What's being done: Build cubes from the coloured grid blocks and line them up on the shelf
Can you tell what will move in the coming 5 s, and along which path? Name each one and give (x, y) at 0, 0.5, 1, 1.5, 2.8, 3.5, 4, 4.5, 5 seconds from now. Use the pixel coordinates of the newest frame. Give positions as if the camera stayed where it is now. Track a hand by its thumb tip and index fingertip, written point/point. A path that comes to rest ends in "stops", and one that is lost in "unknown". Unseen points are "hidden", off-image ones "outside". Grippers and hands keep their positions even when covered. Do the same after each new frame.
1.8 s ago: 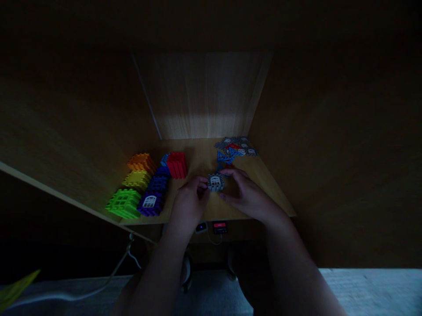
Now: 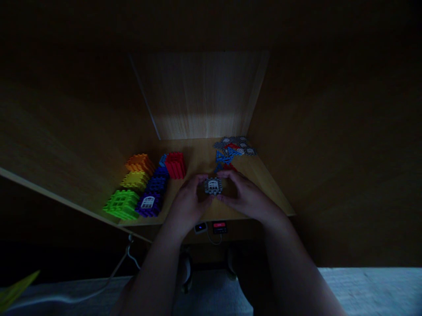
left hand: (210, 195)/(209, 179) (209, 195)/(210, 179) (209, 195)/(210, 179) (207, 195)/(208, 178) (204, 194)/(204, 178) (200, 190)/(201, 178) (201, 188)/(201, 180) stops
right hand: (219, 196)/(217, 177) (220, 194)/(217, 177) (220, 195)/(217, 178) (219, 193)/(218, 176) (215, 191)/(217, 169) stops

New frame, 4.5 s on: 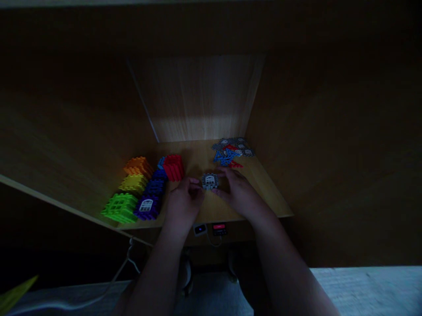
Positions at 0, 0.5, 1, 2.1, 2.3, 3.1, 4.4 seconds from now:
grey grid block with white window: (248, 152) (248, 152) (248, 152) hidden hidden (240, 159) (205, 175)
left hand: (200, 191)/(200, 184) (200, 189)/(199, 183) (199, 189)/(199, 184) (198, 189)/(201, 184) (198, 189)/(202, 184) (199, 187)/(201, 180) (203, 184)/(199, 171)
right hand: (213, 189)/(215, 169) (214, 191)/(215, 170) (229, 178)/(228, 169) (246, 167)/(246, 160) (245, 166)/(246, 161) (243, 162)/(247, 157) (215, 187)/(214, 178)

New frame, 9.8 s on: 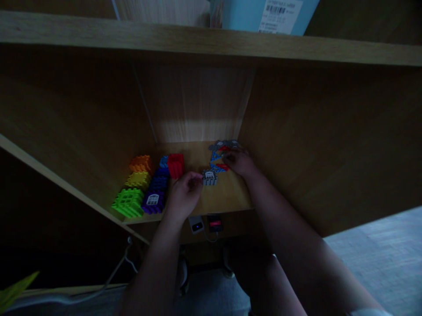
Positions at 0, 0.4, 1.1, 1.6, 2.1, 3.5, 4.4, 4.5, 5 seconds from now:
grey grid block with white window: (225, 157) (224, 156) (210, 165) (209, 172) stops
plain grey grid block: (213, 147) (213, 147) (213, 147) (213, 147) (213, 147) hidden (213, 147) (210, 152) (208, 167)
right hand: (224, 160)/(223, 157) (224, 158)/(225, 158) (216, 173)/(226, 165) (216, 180)/(226, 171) (216, 181)/(225, 172) unknown

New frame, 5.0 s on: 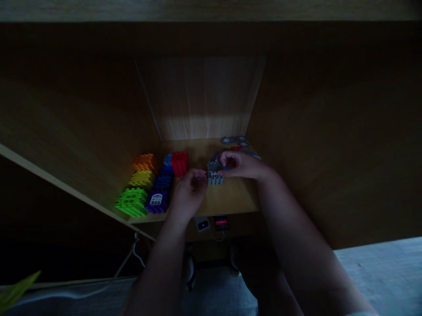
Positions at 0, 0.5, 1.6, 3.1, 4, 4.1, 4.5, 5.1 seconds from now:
grey grid block with white window: (226, 140) (226, 140) (226, 140) (224, 151) (214, 170) stops
right hand: (218, 175)/(225, 167) (217, 179)/(225, 170) (218, 179)/(225, 170) (223, 152)/(225, 153) (217, 178)/(227, 170) (217, 178)/(227, 170) (218, 177)/(226, 171) (222, 161)/(230, 167)

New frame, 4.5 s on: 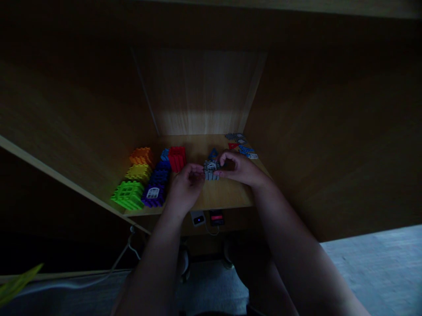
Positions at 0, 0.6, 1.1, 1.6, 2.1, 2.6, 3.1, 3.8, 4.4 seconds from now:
right hand: (215, 173)/(223, 167) (219, 157)/(227, 163) (226, 151)/(228, 156) (228, 150)/(232, 148) (225, 140)/(226, 140) (228, 147)/(231, 145) (227, 145)/(231, 139) (226, 142)/(231, 139) unknown

